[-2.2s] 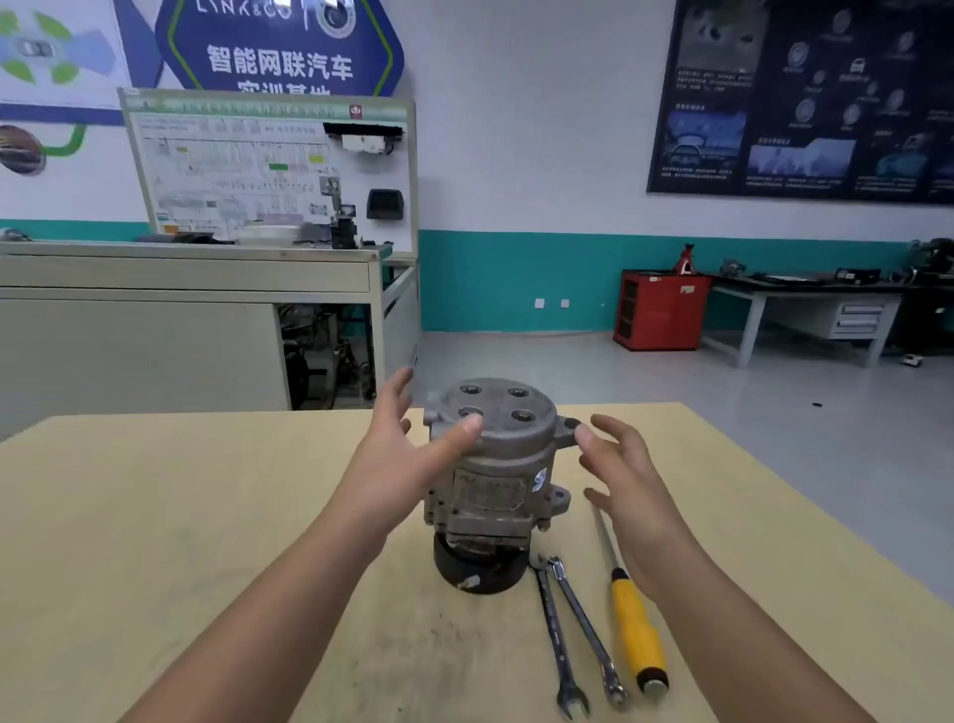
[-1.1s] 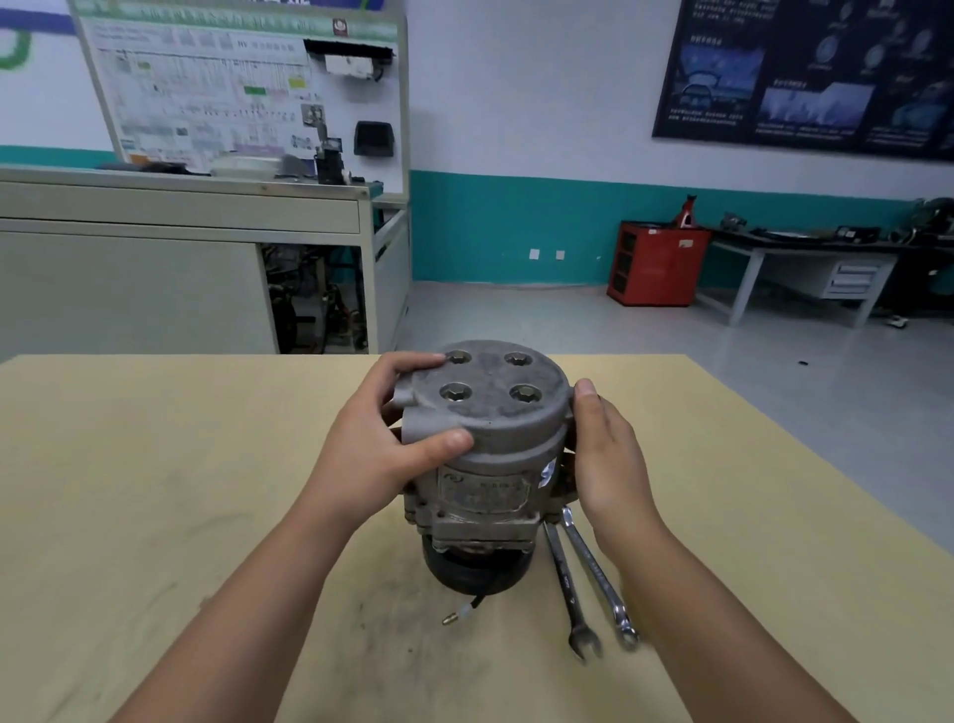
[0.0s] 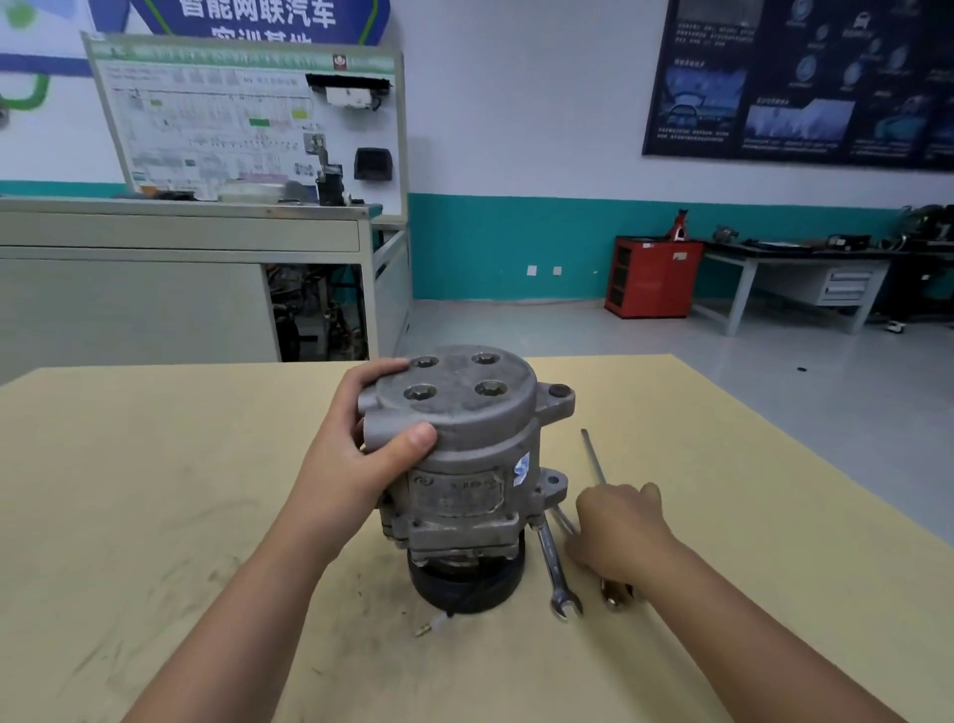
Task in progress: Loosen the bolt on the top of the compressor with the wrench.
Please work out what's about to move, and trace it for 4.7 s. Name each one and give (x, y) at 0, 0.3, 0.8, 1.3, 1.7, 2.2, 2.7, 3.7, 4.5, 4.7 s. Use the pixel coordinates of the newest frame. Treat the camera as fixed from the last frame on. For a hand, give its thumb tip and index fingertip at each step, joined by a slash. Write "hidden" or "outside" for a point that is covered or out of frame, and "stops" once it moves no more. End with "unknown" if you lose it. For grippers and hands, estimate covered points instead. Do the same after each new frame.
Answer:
gray metal compressor: (456, 474) (472, 470) (468, 470) (463, 468) (465, 463) (464, 455) (466, 454) (463, 438) (472, 430) (469, 432)
chrome offset ring wrench: (583, 550) (607, 476) (656, 325) (618, 332) (610, 354) (616, 371) (593, 347) (564, 346) (460, 343) (452, 343)
hex-head bolt: (490, 388) (490, 388) (490, 388) (490, 388) (490, 388) (490, 388) (490, 388) (545, 414) (549, 420) (544, 414)
left hand: (430, 427)/(412, 362) (445, 448)/(426, 368) (448, 449)/(430, 367) (454, 450)/(430, 367) (459, 448)/(433, 366) (470, 424)/(438, 362) (450, 421)/(439, 364) (473, 433)/(449, 366) (462, 424)/(453, 359) (471, 429)/(452, 353)
right hand: (574, 522)/(591, 529) (600, 459)/(608, 486) (644, 319)/(625, 329) (623, 317)/(606, 321) (604, 346)/(606, 336) (599, 360)/(611, 338) (656, 269)/(610, 300) (566, 267)/(560, 298) (386, 272)/(395, 321) (366, 276)/(384, 328)

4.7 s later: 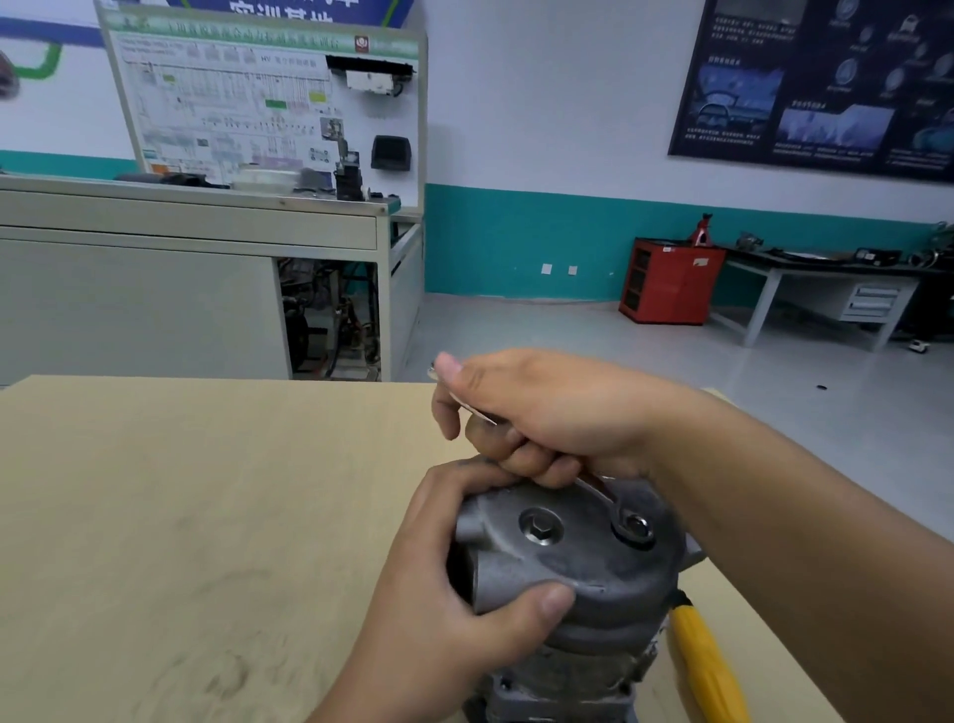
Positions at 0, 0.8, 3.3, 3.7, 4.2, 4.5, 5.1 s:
gray metal compressor: (569, 596) (570, 605) (575, 610) (589, 615) (567, 599) (555, 608) (581, 629)
chrome offset ring wrench: (534, 447) (820, 619) (818, 521) (739, 489) (658, 457) (621, 441) (557, 440)
hex-head bolt: (635, 526) (678, 547) (685, 564) (653, 547) (612, 533) (611, 524) hidden
left hand: (574, 596)/(542, 473) (574, 590)/(518, 452) (579, 616)/(497, 443) (573, 476)/(582, 418) (686, 488)/(669, 514) (665, 466)/(630, 498) (655, 599)/(541, 443)
right hand: (426, 354)/(447, 425) outside/(865, 677) outside/(925, 559) (838, 421)/(827, 486) (714, 378)/(656, 413) (621, 409)/(604, 457) (550, 438)/(569, 453)

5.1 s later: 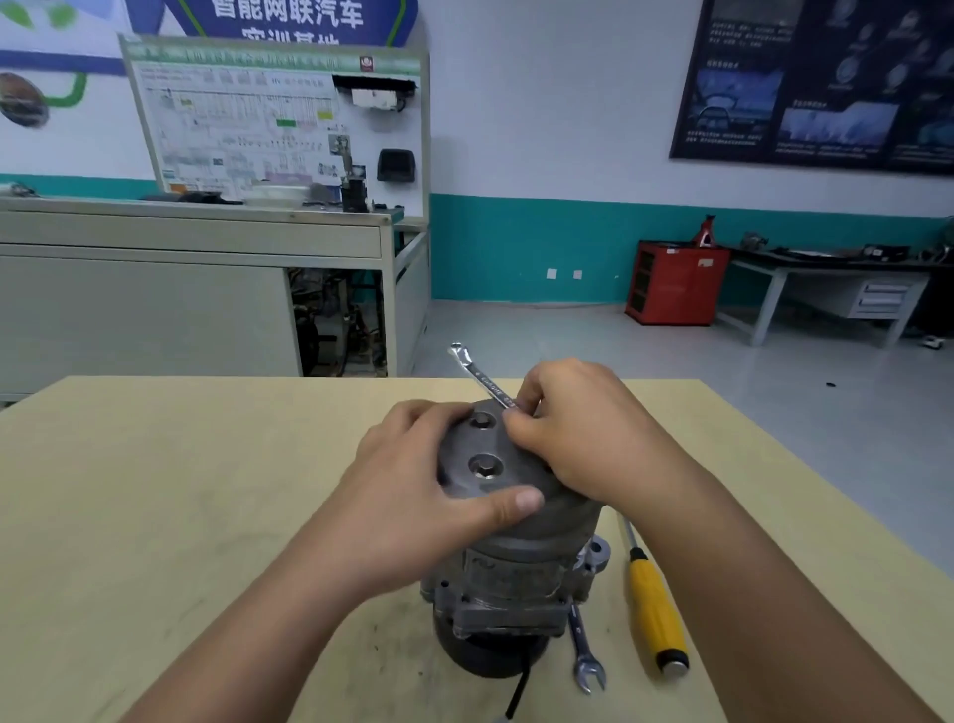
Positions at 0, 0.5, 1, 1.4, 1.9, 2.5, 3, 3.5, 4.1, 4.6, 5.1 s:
gray metal compressor: (510, 537) (503, 546) stops
chrome offset ring wrench: (508, 404) (468, 468) (683, 523) (607, 410) (521, 397) (538, 551) (683, 487) (563, 406) (470, 509) (664, 461) (515, 397)
hex-head bolt: hidden hidden (553, 470) (557, 448) (561, 453) (559, 456) (556, 459) (559, 449) (557, 452) (554, 454) (561, 450)
left hand: (552, 500)/(491, 404) (503, 533)/(478, 433) (498, 542)/(458, 444) (493, 544)/(457, 446) (506, 550)/(463, 439) (506, 566)/(460, 451) (505, 561)/(462, 448) (503, 560)/(456, 451) (510, 562)/(461, 447) stops
right hand: (500, 401)/(520, 416) (507, 454)/(508, 454) (627, 464)/(569, 461) (578, 394)/(573, 385) (504, 396)/(501, 417) (525, 536)/(513, 475) (689, 480)/(638, 455) (542, 395)/(543, 403) (514, 485)/(486, 457) (651, 444)/(599, 440) (511, 407)/(504, 378)

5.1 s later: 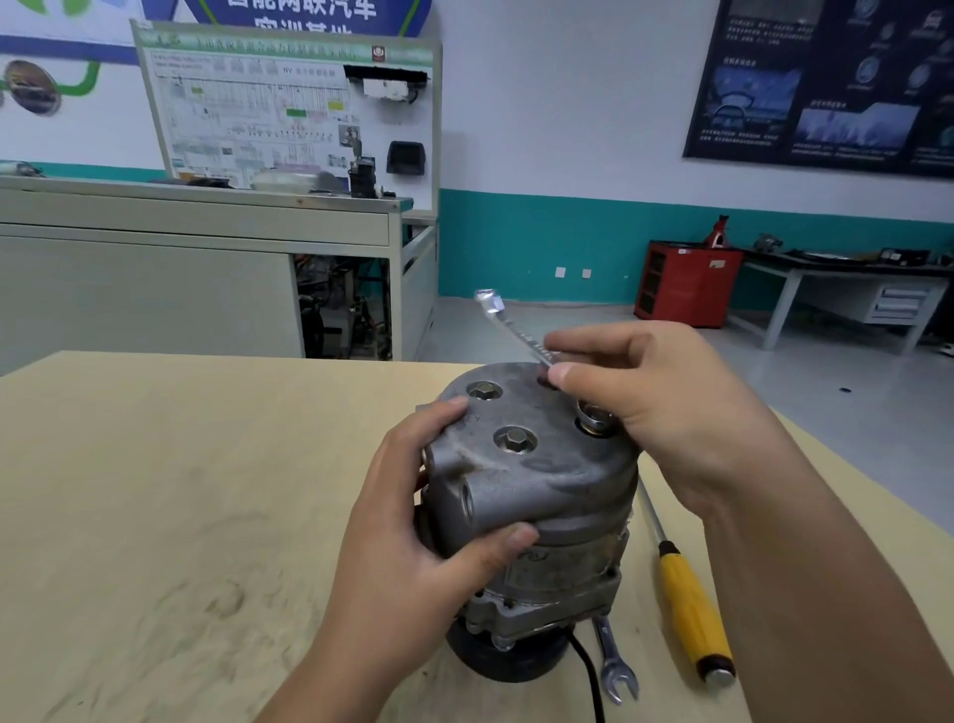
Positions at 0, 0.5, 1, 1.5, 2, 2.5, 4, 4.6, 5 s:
chrome offset ring wrench: (543, 356) (640, 530) (658, 378) (471, 419) (747, 429) (591, 357) (596, 346) (566, 496) (750, 423)
right hand: (539, 367)/(530, 335) (561, 491)/(555, 436) (608, 362)/(602, 382) (523, 401)/(500, 411) (670, 388)/(681, 370) (572, 355)/(562, 368) (555, 338)/(562, 358) (559, 481)/(545, 426) (679, 380)/(643, 385)

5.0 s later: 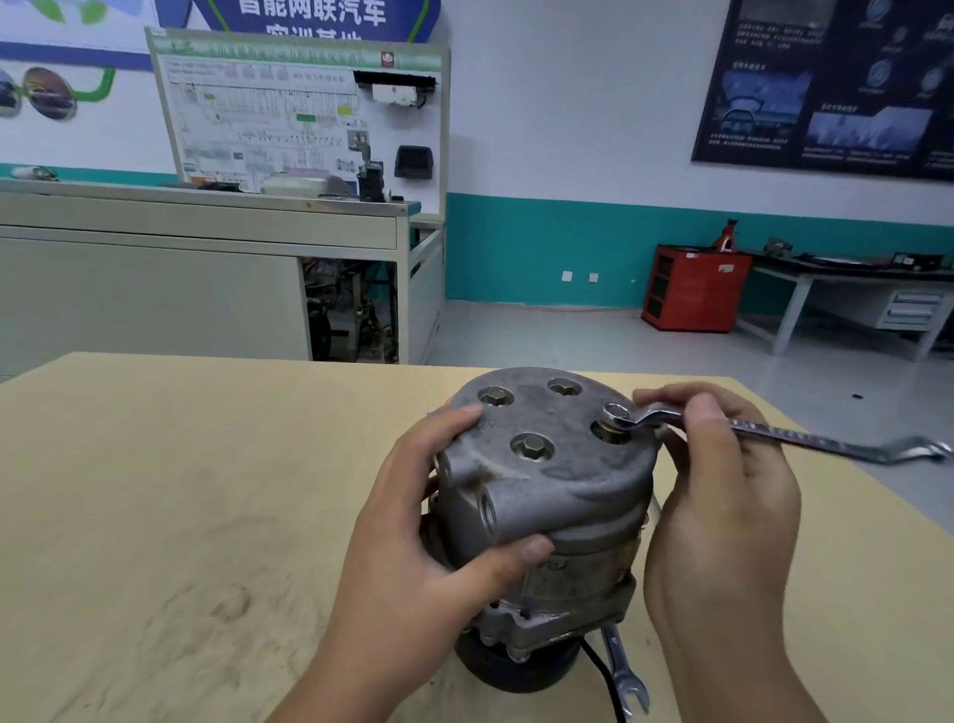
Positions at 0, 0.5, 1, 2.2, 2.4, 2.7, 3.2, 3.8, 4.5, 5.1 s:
chrome offset ring wrench: (768, 432) (613, 345) (496, 450) (632, 357) (612, 350) (632, 351) (663, 369) (704, 376) (703, 375) (712, 384)
hex-head bolt: (613, 422) (602, 419) hidden (608, 420) (607, 420) (615, 425) (641, 413) (612, 370) (323, 526) (360, 499)
left hand: (556, 563)/(498, 413) (549, 564)/(495, 420) (551, 561)/(496, 417) (560, 567)/(499, 416) (561, 558)/(503, 415) (668, 453)/(618, 426) (655, 419)/(633, 417) (619, 346)/(589, 359) (328, 501)/(309, 530) (361, 480)/(349, 505)
right hand: (693, 387)/(656, 392) (579, 357)/(574, 345) (527, 452)/(535, 419) (592, 335)/(603, 314) (587, 344)/(579, 348) (604, 338)/(604, 361) (639, 352)/(675, 382) (685, 353)/(703, 377) (684, 350)/(697, 372) (698, 359)/(715, 390)

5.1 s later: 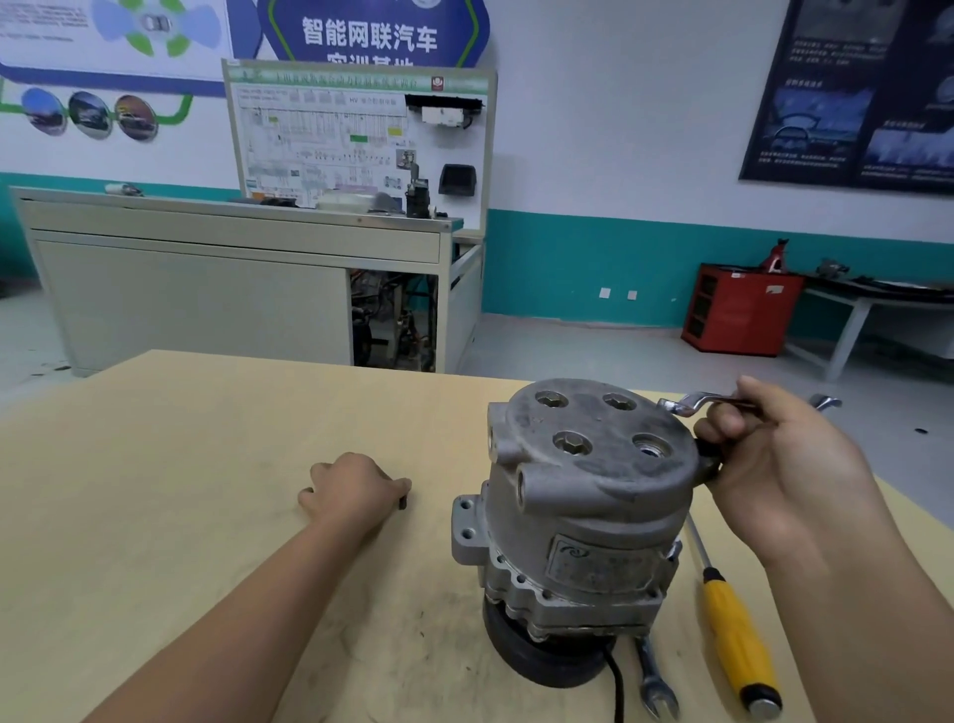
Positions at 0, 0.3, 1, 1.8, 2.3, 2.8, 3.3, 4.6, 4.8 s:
chrome offset ring wrench: (748, 402) (754, 405) (753, 419) (752, 423) (756, 427) (781, 418) (801, 395) (683, 368) (665, 360)
hex-head bolt: (402, 496) (402, 492) (411, 479) stops
left hand: (403, 479)/(392, 502) (405, 464)/(397, 486) (620, 475)/(558, 368) (582, 472)/(554, 413) (578, 468)/(557, 413) (551, 438)/(551, 408) (566, 465)/(554, 421) (583, 478)/(560, 422) (590, 478)/(566, 421)
right hand: (735, 378)/(751, 409) (747, 383)/(751, 404) (714, 392)/(710, 416) (747, 394)/(676, 406) (753, 372)/(705, 411) (753, 379)/(751, 408) (806, 334)/(777, 385) (642, 330)/(670, 372) (624, 334)/(643, 378)

